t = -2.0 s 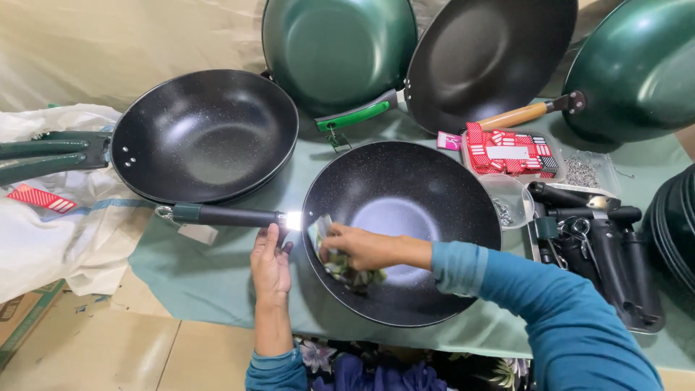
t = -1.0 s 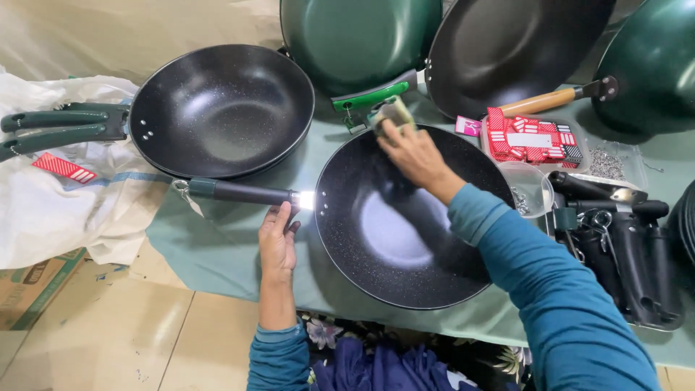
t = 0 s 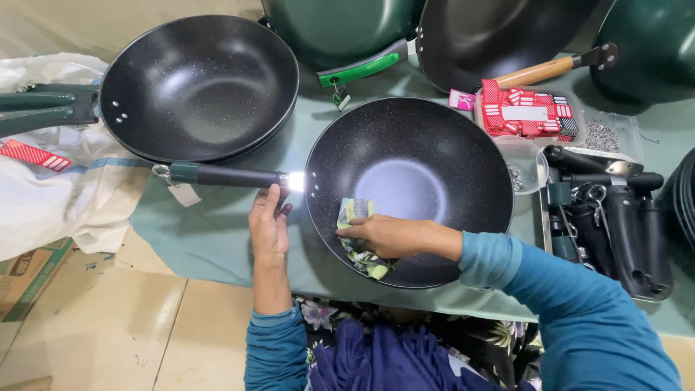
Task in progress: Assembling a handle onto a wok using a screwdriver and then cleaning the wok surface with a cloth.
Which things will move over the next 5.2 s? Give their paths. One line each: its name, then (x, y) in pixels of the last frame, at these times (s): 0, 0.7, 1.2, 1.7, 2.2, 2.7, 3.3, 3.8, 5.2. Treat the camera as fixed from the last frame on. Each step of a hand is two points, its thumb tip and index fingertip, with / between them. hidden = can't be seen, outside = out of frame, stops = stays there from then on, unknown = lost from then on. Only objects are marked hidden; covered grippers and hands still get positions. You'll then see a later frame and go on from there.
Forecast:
green patterned cloth: (361, 239) (372, 170) (413, 263) (334, 220) (403, 212) (422, 247) (373, 224) (426, 260) (421, 115)
right hand: (364, 244)/(339, 235) (386, 185)/(361, 176) (405, 269)/(386, 261) (324, 222)/(317, 201) (405, 207)/(390, 202) (422, 248)/(402, 254) (385, 237)/(360, 229) (423, 252)/(409, 247) (410, 133)/(409, 133)

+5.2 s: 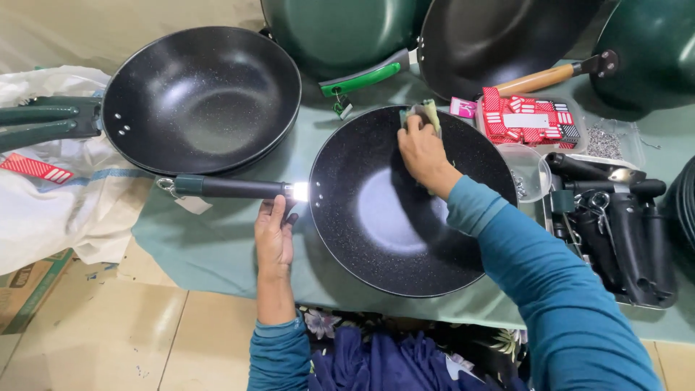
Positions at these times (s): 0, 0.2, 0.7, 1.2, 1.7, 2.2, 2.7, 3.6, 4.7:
green patterned cloth: (422, 119) (370, 148) (452, 121) (432, 225) (384, 241) (413, 276) (363, 253) (359, 251) (330, 160)
right hand: (412, 137)/(410, 138) (376, 177)/(370, 171) (462, 156)/(458, 148) (435, 221)/(412, 222) (395, 244)/(368, 239) (399, 270)/(391, 264) (356, 254)/(343, 246) (368, 257)/(348, 252) (341, 186)/(333, 187)

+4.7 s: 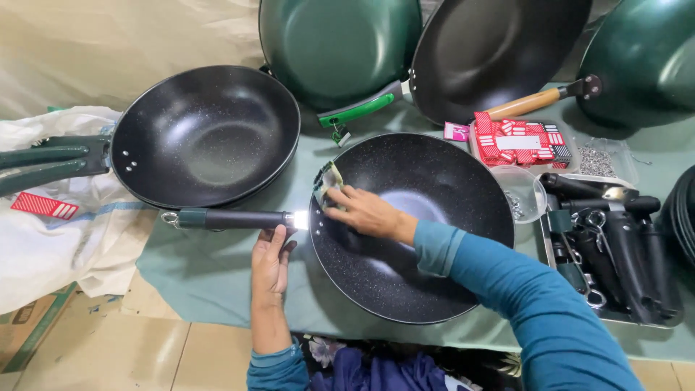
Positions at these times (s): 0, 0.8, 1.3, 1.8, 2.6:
green patterned cloth: (329, 185) (475, 250) (362, 229) (451, 235) (474, 255)
left hand: (283, 225)/(279, 223) (279, 227)/(274, 223) (289, 242)/(239, 237) (355, 242)/(355, 228) (352, 238)/(354, 227)
right hand: (340, 210)/(332, 212) (471, 254)/(471, 247) (404, 253)/(364, 245) (440, 247)/(439, 238) (494, 287)/(474, 282)

